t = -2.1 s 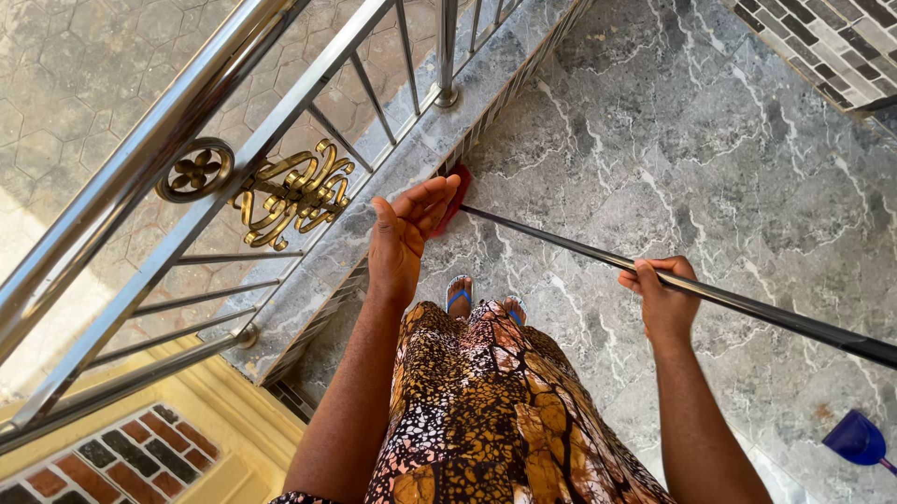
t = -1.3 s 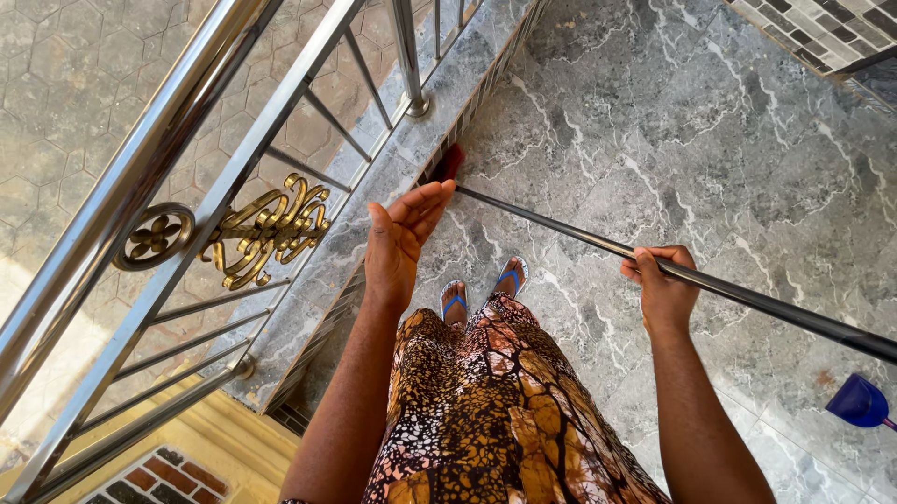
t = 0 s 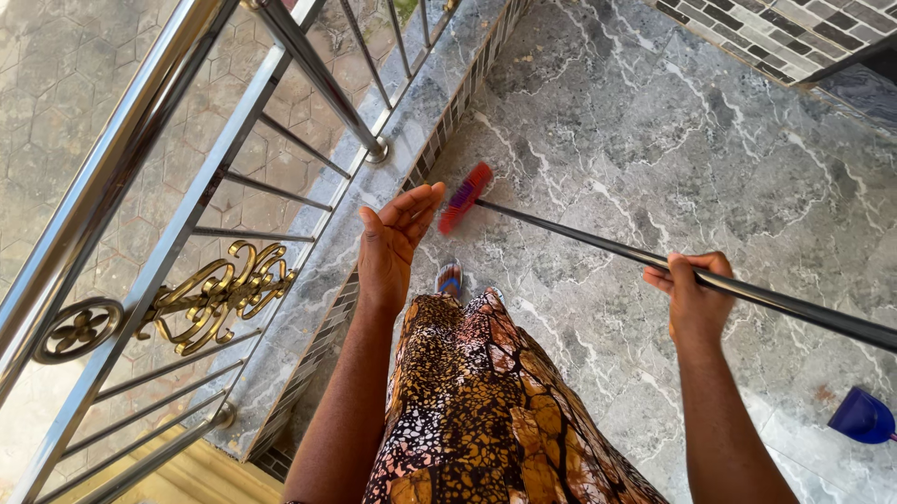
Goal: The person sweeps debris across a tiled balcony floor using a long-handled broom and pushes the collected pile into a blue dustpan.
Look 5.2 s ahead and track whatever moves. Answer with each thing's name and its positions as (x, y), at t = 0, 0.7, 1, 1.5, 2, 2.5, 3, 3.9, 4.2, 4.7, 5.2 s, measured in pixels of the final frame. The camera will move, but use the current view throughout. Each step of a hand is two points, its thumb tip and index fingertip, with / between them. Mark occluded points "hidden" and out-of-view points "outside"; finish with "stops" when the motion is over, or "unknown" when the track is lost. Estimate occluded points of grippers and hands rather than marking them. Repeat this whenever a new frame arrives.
long-handled broom with red brush: (610, 246) (610, 223) (579, 195) (607, 196) (626, 166) (631, 135) (695, 125) (693, 81) (657, 60) (698, 56) (679, 41)
left hand: (360, 210)/(427, 190) (370, 109)/(442, 105) (382, 79)/(453, 82) (369, 65)/(440, 72) (398, 36)/(465, 42) (466, 2)/(522, 11) outside outside outside outside outside
right hand: (675, 255)/(684, 262) (686, 238)/(693, 245) (619, 201)/(625, 205) (686, 215)/(693, 220) (686, 176)/(693, 180) (676, 136)/(683, 139) (772, 129)/(783, 134) (769, 79)/(777, 85) (711, 62)/(720, 65) (774, 56)/(780, 62) (722, 41)/(727, 47)

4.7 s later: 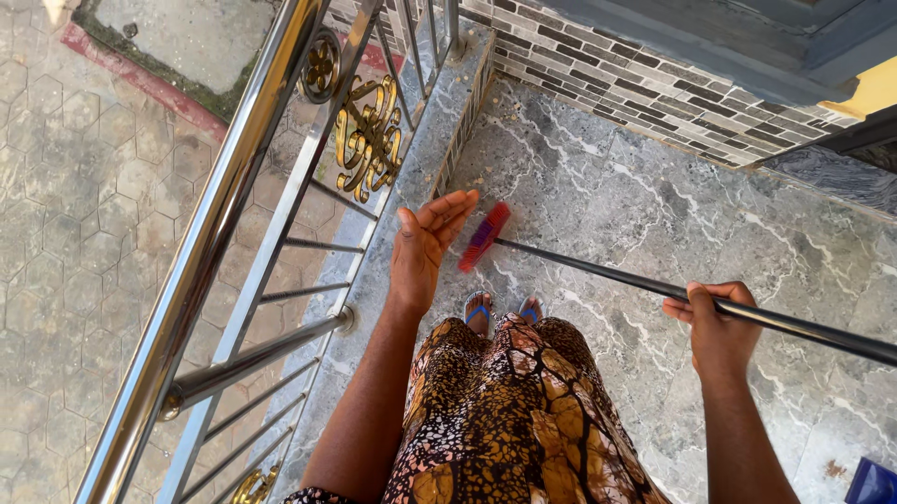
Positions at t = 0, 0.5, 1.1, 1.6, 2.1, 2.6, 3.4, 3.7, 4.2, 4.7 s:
long-handled broom with red brush: (624, 277) (604, 255) (614, 231) (656, 221) (619, 203) (609, 172) (625, 155) (640, 146) (662, 116) (706, 105)
left hand: (400, 211)/(462, 195) (421, 190)/(480, 174) (470, 167)/(521, 149) (468, 152)/(520, 138) (444, 81)/(502, 80) (429, 58)/(488, 67) (449, 28)/(505, 42) (457, 14)/(510, 29) outside/(567, 11) (522, 19)/(561, 29)
right hand: (694, 286)/(701, 293) (644, 257)/(650, 263) (645, 227)/(650, 232) (714, 219)/(721, 225) (664, 204)/(668, 210) (668, 170)/(673, 175) (682, 157)/(688, 163) (689, 149)/(695, 155) (716, 114)/(722, 119) (768, 98)/(776, 104)

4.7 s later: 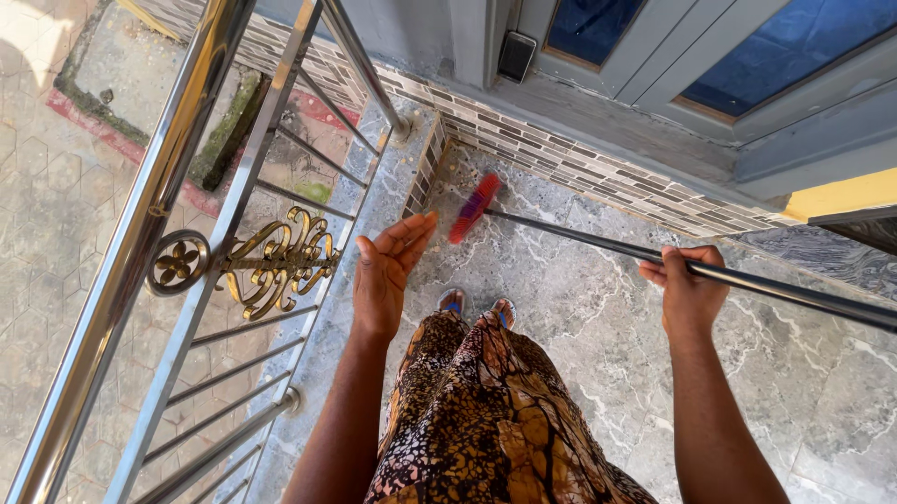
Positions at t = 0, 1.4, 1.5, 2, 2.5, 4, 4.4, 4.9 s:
long-handled broom with red brush: (610, 245) (598, 256) (618, 275) (610, 290) (661, 333) (677, 398) (628, 384) (630, 425)
left hand: (358, 238)/(421, 218) (376, 145)/(444, 147) (385, 145)/(450, 148) (452, 156)/(512, 169) (518, 210)/(573, 221) (519, 247)/(571, 253) (509, 249)/(565, 262) (514, 265)/(568, 279)
right hand: (667, 248)/(675, 254) (650, 282)/(659, 288) (672, 306)/(678, 314) (655, 322)/(659, 329) (725, 378)/(727, 385) (730, 445)/(728, 455) (672, 428)/(670, 436) (680, 483)/(679, 494)

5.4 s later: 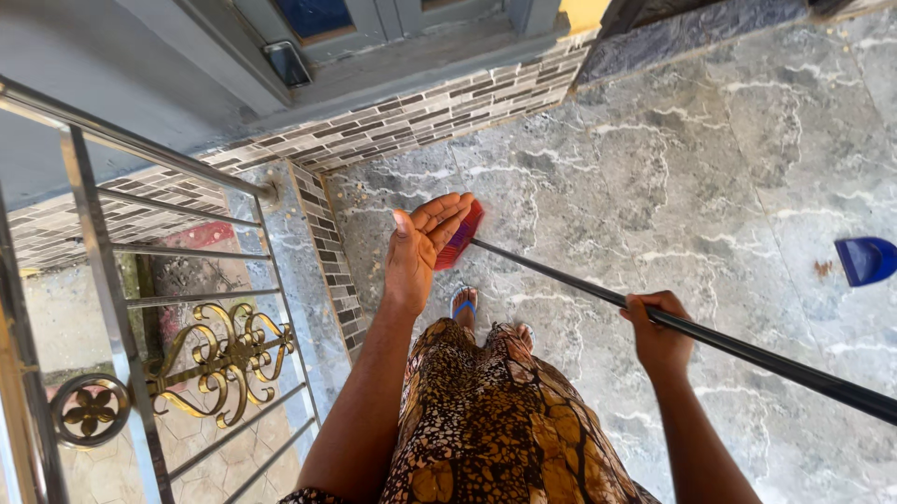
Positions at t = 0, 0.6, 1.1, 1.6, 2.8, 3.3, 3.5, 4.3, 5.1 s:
long-handled broom with red brush: (589, 287) (600, 306) (638, 338) (624, 358) (699, 364) (715, 368) (743, 373) (741, 358) (712, 346)
left hand: (395, 215)/(454, 199) (449, 281)/(501, 256) (439, 284)/(495, 263) (400, 301)/(461, 278) (521, 330)/(563, 300) (555, 350)/(590, 316) (558, 349)/(593, 317) (539, 283)/(578, 267) (520, 250)/(563, 241)
right hand: (630, 299)/(636, 304) (636, 312)/(641, 319) (698, 352)/(704, 362) (675, 377)/(682, 381) (761, 380)/(769, 388) (759, 377)/(771, 386) (805, 385)/(814, 395) (799, 375)/(810, 384) (766, 368)/(776, 374)

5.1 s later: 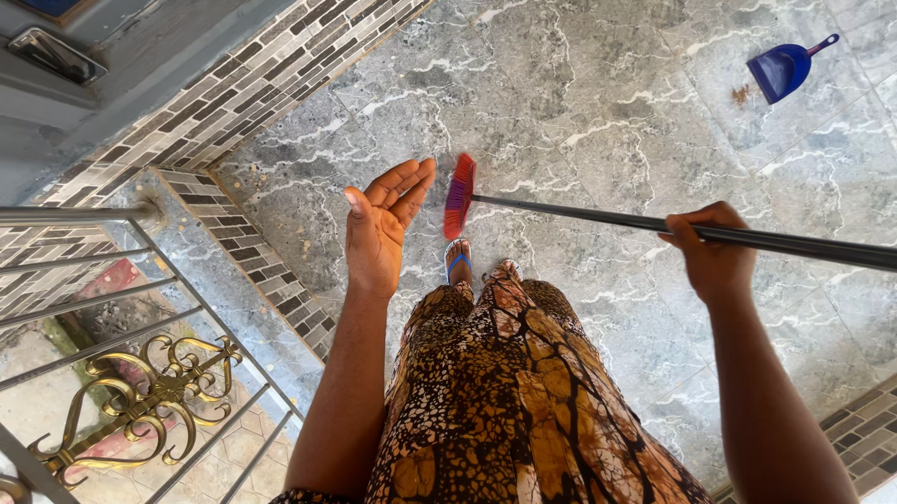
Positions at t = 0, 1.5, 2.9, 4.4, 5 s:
long-handled broom with red brush: (617, 218) (635, 203) (641, 246) (737, 194) (641, 248)
left hand: (346, 197)/(412, 166) (481, 276)/(505, 217) (459, 347)/(492, 281) (570, 383)/(574, 307) (523, 408)/(537, 331)
right hand: (669, 223)/(679, 226) (665, 193)/(672, 193) (690, 229)/(701, 229) (795, 166)/(809, 170) (676, 224)/(689, 225)

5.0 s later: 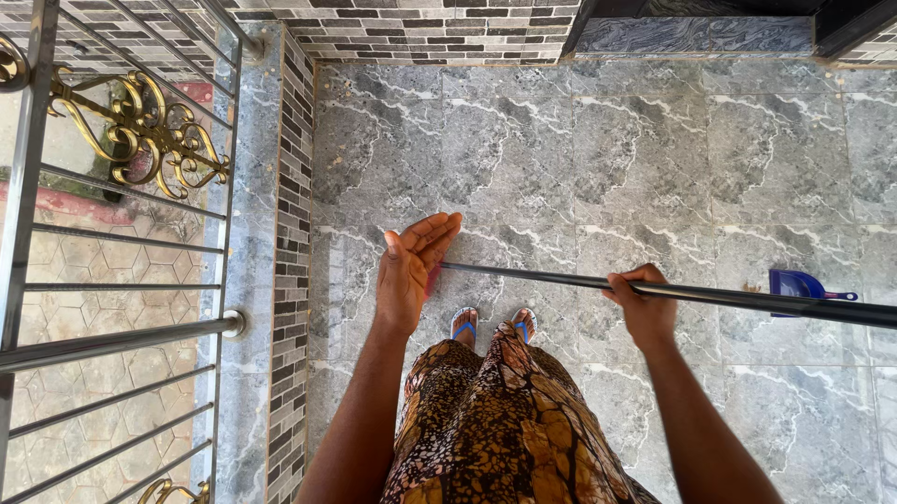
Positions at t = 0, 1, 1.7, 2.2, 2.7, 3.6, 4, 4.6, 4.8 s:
long-handled broom with red brush: (575, 280) (583, 290) (621, 285) (680, 294) (645, 278) (649, 272) (711, 285) (710, 264) (769, 279)
left hand: (387, 237)/(442, 218) (387, 242)/(441, 222) (476, 274)/(519, 248) (515, 274)/(554, 250) (502, 243)/(542, 223) (488, 193)/(534, 188) (502, 180)/(547, 181) (569, 174)/(599, 175) (611, 171)/(637, 174)
right hand: (612, 276)/(622, 283) (620, 293)/(629, 295) (657, 284)/(665, 289) (741, 291)/(751, 298) (684, 279)/(693, 284) (697, 279)/(706, 286) (785, 297)/(796, 305) (757, 273)/(765, 279) (824, 291)/(835, 297)

